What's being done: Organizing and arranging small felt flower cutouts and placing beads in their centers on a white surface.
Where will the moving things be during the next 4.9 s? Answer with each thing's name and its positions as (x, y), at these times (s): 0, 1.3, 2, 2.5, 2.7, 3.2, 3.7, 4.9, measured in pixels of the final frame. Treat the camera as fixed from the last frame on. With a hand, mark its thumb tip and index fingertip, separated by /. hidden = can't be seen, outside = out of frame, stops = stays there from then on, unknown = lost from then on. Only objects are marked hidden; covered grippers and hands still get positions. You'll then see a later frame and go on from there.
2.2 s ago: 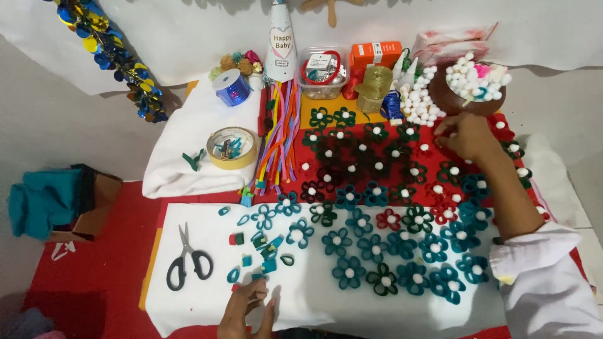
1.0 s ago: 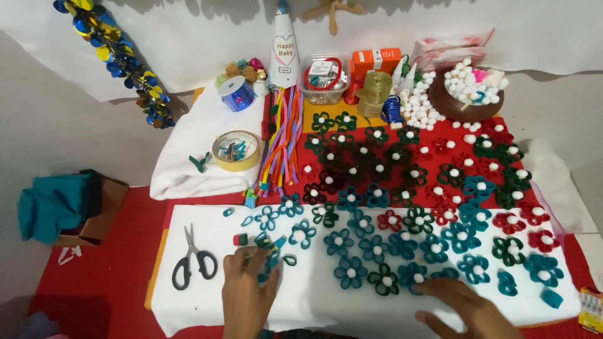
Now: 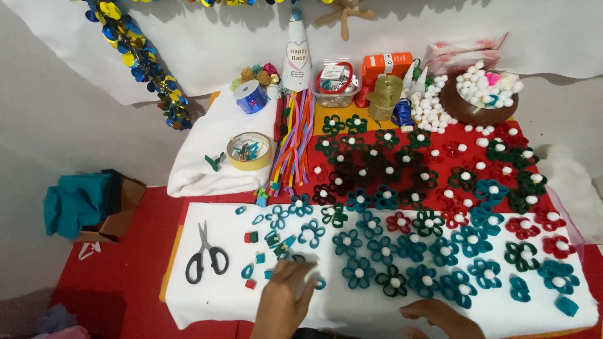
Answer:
teal felt petal loop: (248, 271) (248, 271) (249, 269) (301, 276) stops
teal felt petal loop: (284, 247) (284, 247) (284, 247) (284, 247) (284, 247) (284, 247) (284, 247) (293, 257)
dark green felt petal: (278, 251) (278, 251) (278, 251) (278, 251) (278, 251) (278, 251) (278, 251) (292, 268)
left hand: (316, 278)/(316, 262) (316, 291)/(308, 286) (252, 277)/(245, 270) (298, 283)/(299, 275) (299, 283)/(302, 275) (271, 279)/(270, 262) (254, 279)/(253, 259) (288, 259)/(291, 247)
right hand: (405, 328)/(401, 309) (425, 322)/(421, 305) (422, 324)/(419, 305) (420, 325)/(416, 307) (422, 325)/(419, 307) (422, 326)/(418, 306) (421, 326)/(417, 307) (412, 327)/(408, 310)

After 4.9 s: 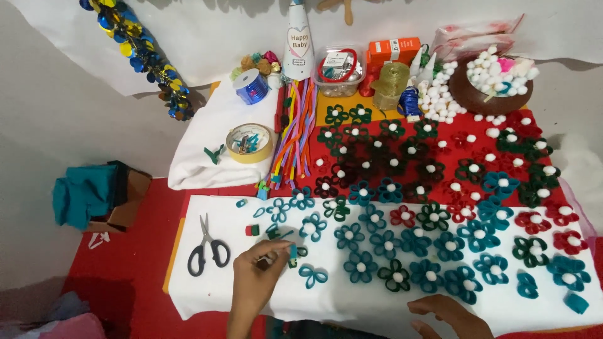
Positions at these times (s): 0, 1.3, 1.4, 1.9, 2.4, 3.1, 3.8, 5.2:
teal felt petal loop: (293, 251) (307, 300) (307, 299) (282, 287) (276, 280) (287, 287) (245, 283) (290, 281)
dark green felt petal: (292, 263) (325, 301) (327, 300) (336, 298) (317, 276) (309, 298) (283, 262) (284, 257)
left hand: (288, 254)/(291, 242) (321, 301)/(315, 293) (319, 298)/(312, 291) (296, 277)/(289, 276) (286, 286)/(282, 272) (299, 290)/(294, 282) (253, 283)/(255, 277) (292, 285)/(295, 269)
right hand: (414, 322)/(410, 305) (330, 304)/(326, 298) (329, 304)/(325, 296) (340, 303)/(339, 296) (322, 277)/(319, 273) (314, 297)/(318, 293) (283, 280)/(279, 273) outside/(321, 336)

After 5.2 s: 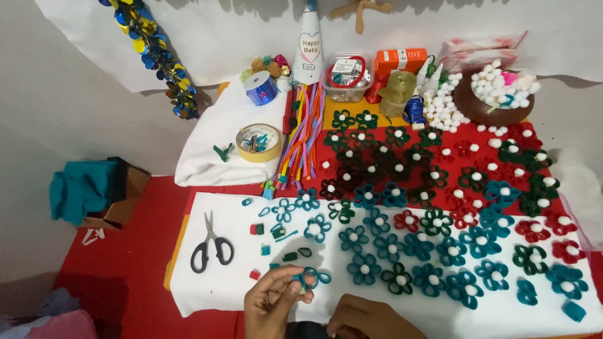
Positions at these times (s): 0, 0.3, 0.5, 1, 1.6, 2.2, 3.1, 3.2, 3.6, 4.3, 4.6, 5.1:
teal felt petal loop: (299, 279) (303, 274) (313, 281) (321, 276) (313, 273) (317, 272) (326, 266) stops
teal felt petal loop: (266, 250) (266, 250) (266, 250) (266, 250) (266, 250) (266, 250) (266, 250) (266, 250) (275, 252) (291, 256) (310, 264) (313, 267)
left hand: (300, 282)/(303, 268) (311, 291)/(306, 260) (318, 291)/(321, 269) (318, 282)/(324, 263) (309, 281)/(307, 270) (314, 279)/(313, 270) (272, 263)/(265, 247) (267, 259)/(256, 239) (271, 235)/(268, 223) (289, 260)/(282, 250) (313, 266)/(308, 256) (309, 276)/(309, 270)
right hand: outside/(328, 335) (339, 335)/(337, 331) (345, 289)/(335, 282) (334, 281)/(327, 282) (335, 261)/(323, 266) (323, 271)/(326, 271) (327, 264)/(329, 257) (334, 263)/(335, 256) (349, 266)/(350, 261) (327, 272)/(318, 261) (330, 264)/(321, 260) (335, 253)/(324, 260)

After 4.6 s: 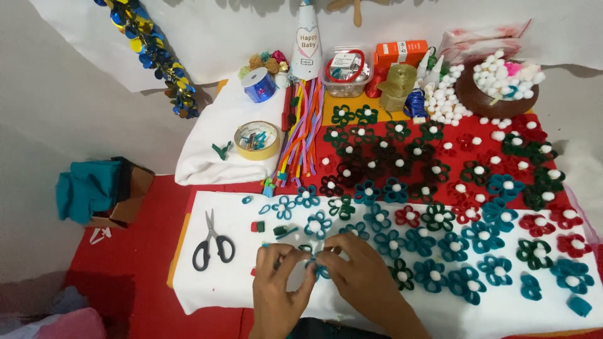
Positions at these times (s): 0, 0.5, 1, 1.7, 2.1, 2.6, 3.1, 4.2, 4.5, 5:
left hand: (313, 262)/(308, 252) (310, 272)/(310, 266) (307, 272)/(306, 266) (315, 273)/(311, 265) (314, 271)/(310, 260) (244, 239)/(240, 225) (243, 224)/(240, 206) stops
right hand: (330, 260)/(321, 257) (336, 249)/(325, 256) (329, 255)/(321, 262) (323, 264)/(326, 263) (322, 266)/(325, 265) (377, 281)/(374, 270) (508, 219)/(502, 209) (507, 90)/(502, 78) (463, 99)/(461, 99) (462, 113)/(452, 112)

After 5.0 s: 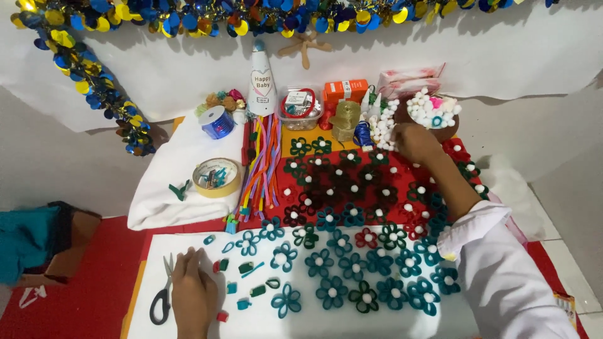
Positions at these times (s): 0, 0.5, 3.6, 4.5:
white pom-pom bead: hidden (402, 134) (285, 298) (285, 298)
left hand: (203, 271)/(197, 249) (204, 271)/(196, 250) outside/(256, 327) (279, 316)/(273, 286)
right hand: (400, 141)/(393, 140) (409, 138)/(400, 135) (316, 326)/(310, 299) (301, 311)/(288, 279)

